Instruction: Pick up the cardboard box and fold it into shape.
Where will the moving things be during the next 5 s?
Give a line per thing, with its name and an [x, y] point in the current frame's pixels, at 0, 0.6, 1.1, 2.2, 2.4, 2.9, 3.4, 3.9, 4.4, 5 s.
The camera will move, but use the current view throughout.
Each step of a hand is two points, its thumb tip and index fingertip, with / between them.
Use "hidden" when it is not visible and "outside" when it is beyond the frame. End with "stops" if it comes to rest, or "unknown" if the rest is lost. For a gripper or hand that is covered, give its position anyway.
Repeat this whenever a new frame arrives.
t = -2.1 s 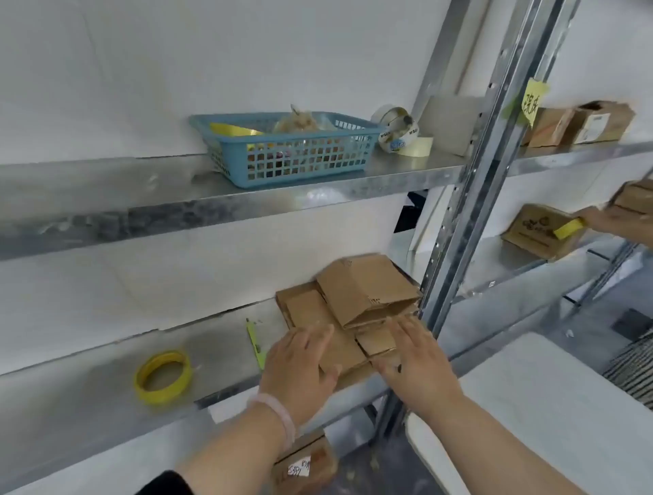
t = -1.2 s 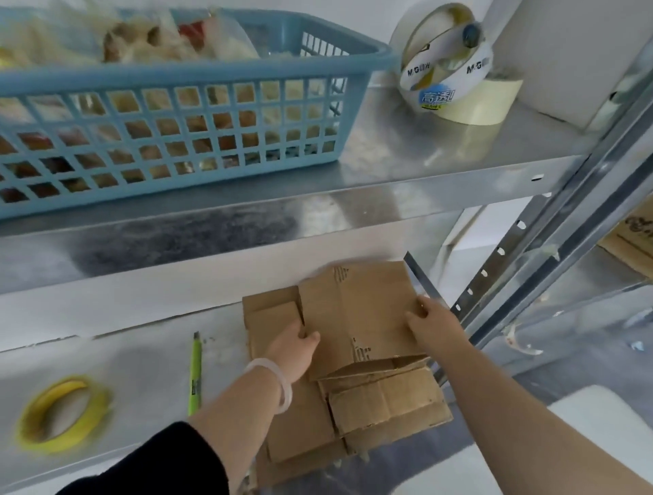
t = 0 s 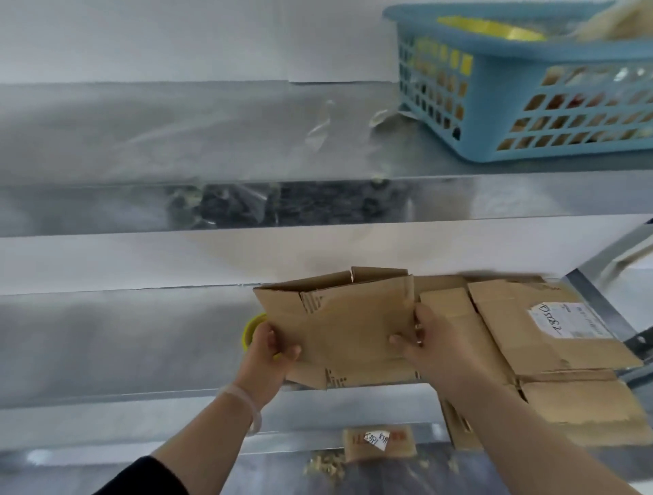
small brown cardboard box: [342, 330] [331, 318] [339, 311] [330, 310] [332, 310] [331, 312] [330, 316] [333, 326] [337, 319] [320, 345]
left hand: [295, 351]/[286, 335] [281, 326]/[276, 273] [273, 299]/[282, 269] [307, 301]/[293, 265] [298, 291]/[290, 266] [303, 303]/[302, 303] [300, 306]/[297, 282] [298, 321]/[301, 300] [307, 308]/[308, 285] [288, 336]/[290, 312]
right hand: [390, 336]/[400, 325] [357, 335]/[382, 275] [362, 330]/[383, 266] [346, 316]/[347, 266] [348, 316]/[349, 277] [348, 307]/[352, 290] [348, 303]/[350, 259] [357, 342]/[353, 291] [353, 328]/[348, 287] [337, 353]/[333, 311]

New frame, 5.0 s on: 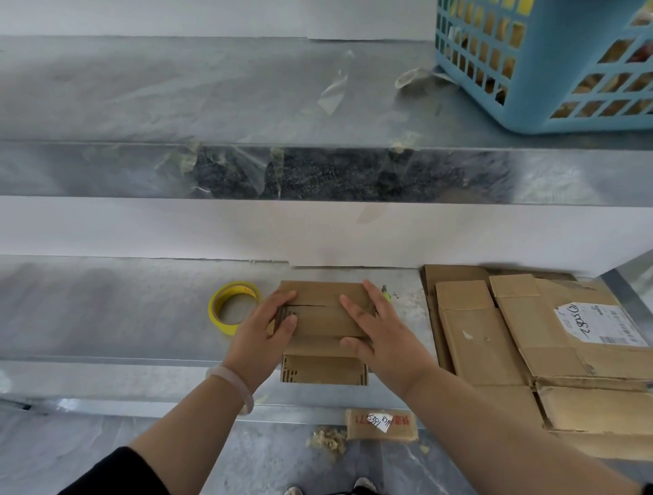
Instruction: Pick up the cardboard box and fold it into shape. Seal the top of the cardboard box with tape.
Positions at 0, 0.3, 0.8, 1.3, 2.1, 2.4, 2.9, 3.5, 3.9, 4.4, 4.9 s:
yellow tape roll: [236, 308] [236, 308] [236, 308] [230, 292] [384, 264] [420, 266] [434, 267] [400, 267] [372, 271] [372, 257] [395, 260]
left hand: [293, 316]/[296, 292] [305, 305]/[309, 282] [306, 317]/[312, 289] [234, 323]/[234, 316] [352, 255]/[354, 261] [370, 259]/[366, 275] [365, 269]/[363, 284] [353, 256]/[340, 284] [340, 250]/[338, 270] [348, 251]/[333, 261] [346, 241]/[344, 256]
right hand: [342, 337]/[341, 295] [354, 320]/[352, 282] [357, 324]/[348, 292] [356, 319]/[346, 291] [364, 309]/[364, 286] [378, 269]/[370, 267] [391, 267]/[387, 278] [390, 268]/[380, 273] [380, 270]/[374, 280] [389, 275]/[381, 279] [396, 275]/[384, 280]

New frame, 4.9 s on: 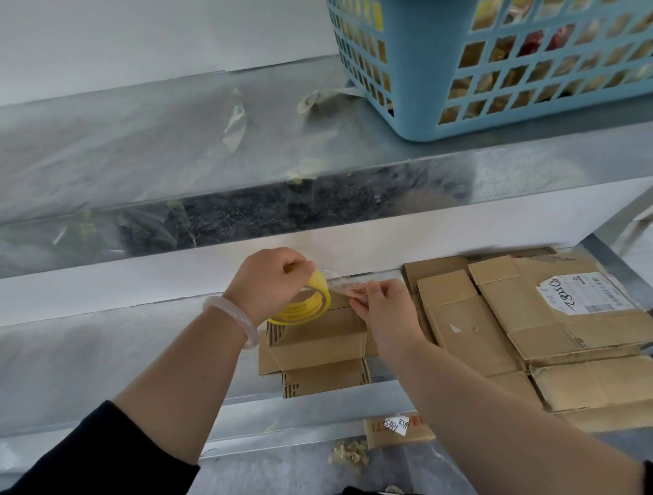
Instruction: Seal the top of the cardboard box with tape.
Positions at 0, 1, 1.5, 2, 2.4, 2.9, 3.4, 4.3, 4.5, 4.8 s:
small brown cardboard box: [321, 342] [321, 342] [321, 342] [321, 342] [321, 345] [317, 346] [316, 346] [311, 337] stops
yellow tape roll: [300, 298] [337, 296] [337, 295] [335, 296] [335, 294] [337, 295] [325, 292] [253, 301] [234, 314] [234, 325]
left hand: [310, 259]/[311, 274] [355, 274]/[341, 279] [353, 275]/[342, 280] [352, 273]/[340, 278] [350, 271]/[339, 278] [351, 264]/[334, 287] [342, 283]/[334, 278] [271, 301]/[270, 271] [249, 307]/[251, 288] [249, 319]/[251, 296]
right hand: [371, 282]/[361, 288] [373, 309]/[365, 316] [359, 309]/[374, 310] [368, 324]/[360, 310] [355, 317]/[354, 302] [318, 324]/[349, 263] [321, 319]/[346, 263] [326, 318]/[328, 274] [324, 319]/[327, 275] [326, 318]/[323, 279]

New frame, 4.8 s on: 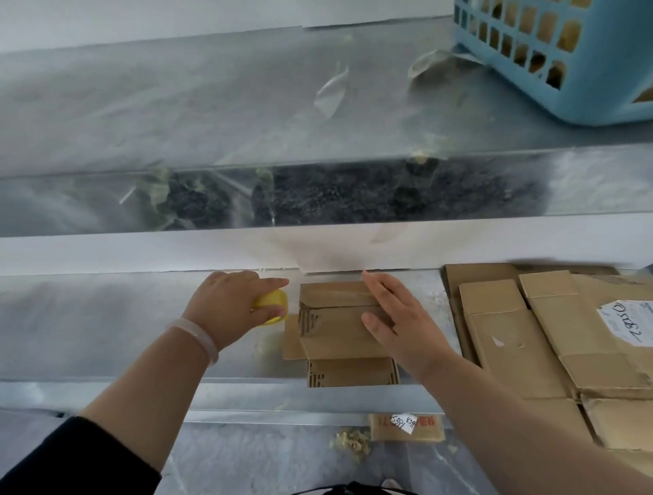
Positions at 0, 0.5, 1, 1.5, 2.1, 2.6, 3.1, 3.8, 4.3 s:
yellow tape roll: [268, 306] [269, 312] [266, 313] [253, 321] [255, 329] [263, 337] [245, 335] [252, 344] [263, 350]
left hand: [286, 303]/[287, 279] [286, 307]/[289, 280] [288, 312]/[288, 288] [275, 313]/[278, 291] [281, 314]/[283, 293] [285, 320]/[287, 295] [267, 322]/[258, 307] [275, 324]/[272, 315] [282, 325]/[282, 324]
right hand: [365, 313]/[365, 271] [365, 311]/[359, 289] [315, 333]/[330, 278] [319, 329]/[326, 283] [318, 329]/[318, 285] [301, 342]/[308, 299] [304, 337]/[304, 295] [310, 339]/[307, 300] [415, 339]/[415, 315]

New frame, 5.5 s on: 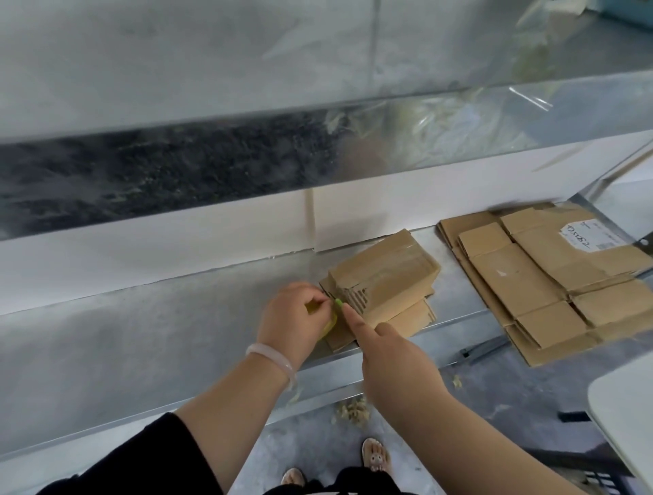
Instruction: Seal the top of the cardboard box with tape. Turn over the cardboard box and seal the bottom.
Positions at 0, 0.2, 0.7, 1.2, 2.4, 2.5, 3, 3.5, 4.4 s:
small brown cardboard box: [386, 286] [386, 286] [386, 286] [386, 286] [378, 297] [377, 295] [374, 291] [372, 289] [383, 264]
yellow tape roll: [319, 315] [321, 316] [299, 291] [279, 306] [264, 322] stops
green utility knife: [340, 307] [342, 307] [378, 284] [449, 266] [463, 266] stops
left hand: [331, 300]/[331, 301] [333, 302]/[332, 302] [314, 285]/[314, 284] [318, 310]/[305, 319] [345, 278]/[317, 279] [354, 267]/[342, 277] [319, 276]/[329, 287] [325, 275]/[317, 276] [339, 294]/[329, 275]
right hand: [370, 351]/[351, 292] [372, 351]/[353, 292] [387, 323]/[369, 280] [450, 286]/[436, 261] [386, 261]/[386, 263] [374, 261]/[394, 259] [405, 250]/[388, 262] [396, 248]/[386, 256] [411, 271]/[401, 226]

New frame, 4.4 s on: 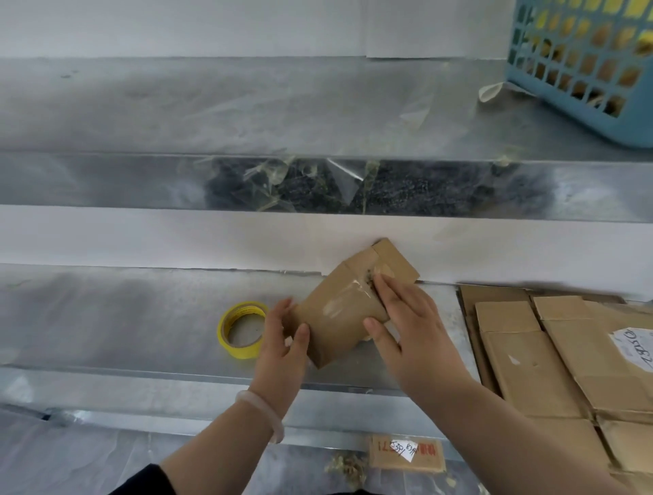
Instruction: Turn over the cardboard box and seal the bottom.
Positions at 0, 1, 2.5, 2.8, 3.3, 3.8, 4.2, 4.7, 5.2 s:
small brown cardboard box: [347, 304] [326, 303] [331, 311] [331, 311] [331, 311] [331, 311] [331, 311] [331, 311] [334, 305]
yellow tape roll: [246, 330] [249, 320] [257, 288] [265, 302] [244, 312] [249, 326] [265, 316] [276, 319] [282, 321]
left hand: [306, 321]/[299, 300] [250, 337]/[250, 334] [277, 292]/[266, 293] [278, 305]/[269, 300] [263, 318]/[244, 321] [272, 335]/[256, 326] [288, 326]/[267, 314] [295, 327]/[283, 313] [298, 323]/[289, 318]
right hand: [365, 318]/[374, 272] [321, 336]/[313, 298] [276, 297]/[275, 265] [297, 296]/[303, 299] [335, 293]/[339, 296] [374, 319]/[379, 323] [381, 329]/[382, 332] [365, 334]/[370, 339] [366, 337]/[363, 335]

